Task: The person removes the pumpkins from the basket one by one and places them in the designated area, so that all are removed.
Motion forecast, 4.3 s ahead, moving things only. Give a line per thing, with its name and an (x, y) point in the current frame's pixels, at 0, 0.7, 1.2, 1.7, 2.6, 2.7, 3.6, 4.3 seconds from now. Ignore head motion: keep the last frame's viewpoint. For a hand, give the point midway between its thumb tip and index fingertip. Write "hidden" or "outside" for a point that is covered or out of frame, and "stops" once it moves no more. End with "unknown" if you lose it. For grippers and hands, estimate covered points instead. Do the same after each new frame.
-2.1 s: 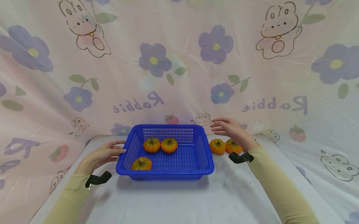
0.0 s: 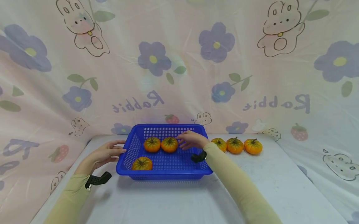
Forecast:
small orange pumpkin: (169, 145) (169, 145) (169, 145) (166, 149) (165, 151) (165, 153) (165, 155) (168, 144)
right hand: (178, 139) (176, 141) (175, 142) (172, 145) (169, 149) (169, 150) (168, 151) (171, 140)

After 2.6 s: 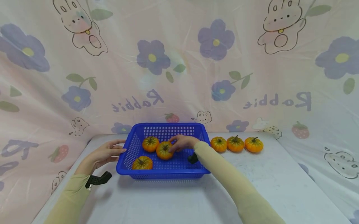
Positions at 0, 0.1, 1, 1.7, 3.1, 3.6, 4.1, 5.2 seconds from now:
small orange pumpkin: (165, 151) (165, 152) (165, 154) (168, 143) (200, 130) (215, 135) (224, 143) (225, 160)
right hand: (169, 148) (169, 149) (168, 150) (171, 139) (205, 127) (221, 131) (232, 139) (232, 157)

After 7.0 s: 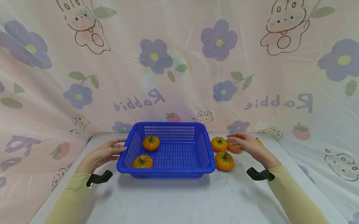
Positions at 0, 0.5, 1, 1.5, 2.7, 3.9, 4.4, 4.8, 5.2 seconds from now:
right hand: (231, 139) (202, 135) (176, 138) (158, 146) (146, 152) (146, 157) (146, 159) stops

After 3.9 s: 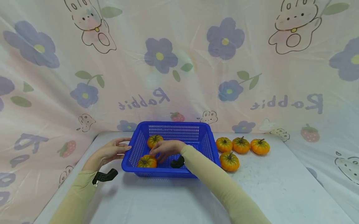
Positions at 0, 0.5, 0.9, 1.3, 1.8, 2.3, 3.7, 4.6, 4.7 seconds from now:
small orange pumpkin: (147, 162) (146, 163) (147, 163) (147, 162) (152, 153) (169, 140) (230, 142) (251, 157) (252, 158)
right hand: (150, 157) (150, 158) (150, 159) (149, 159) (156, 148) (173, 135) (237, 138) (259, 154) (260, 155)

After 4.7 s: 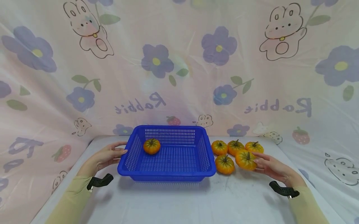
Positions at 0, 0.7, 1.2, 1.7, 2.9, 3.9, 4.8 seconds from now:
right hand: (254, 157) (254, 161) (253, 162) (252, 162) (239, 137) (181, 133) (165, 138)

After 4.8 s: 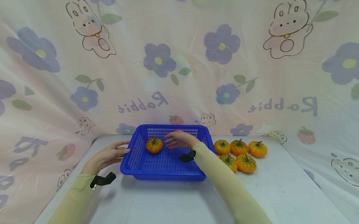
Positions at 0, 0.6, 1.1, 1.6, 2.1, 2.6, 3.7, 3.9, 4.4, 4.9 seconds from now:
small orange pumpkin: (154, 146) (152, 146) (151, 146) (147, 150) (146, 152) (147, 154) (153, 152) (155, 148) (162, 134) (179, 128)
right hand: (167, 137) (160, 140) (160, 136) (151, 146) (147, 151) (146, 150) (154, 148) (156, 144) (165, 129) (183, 122)

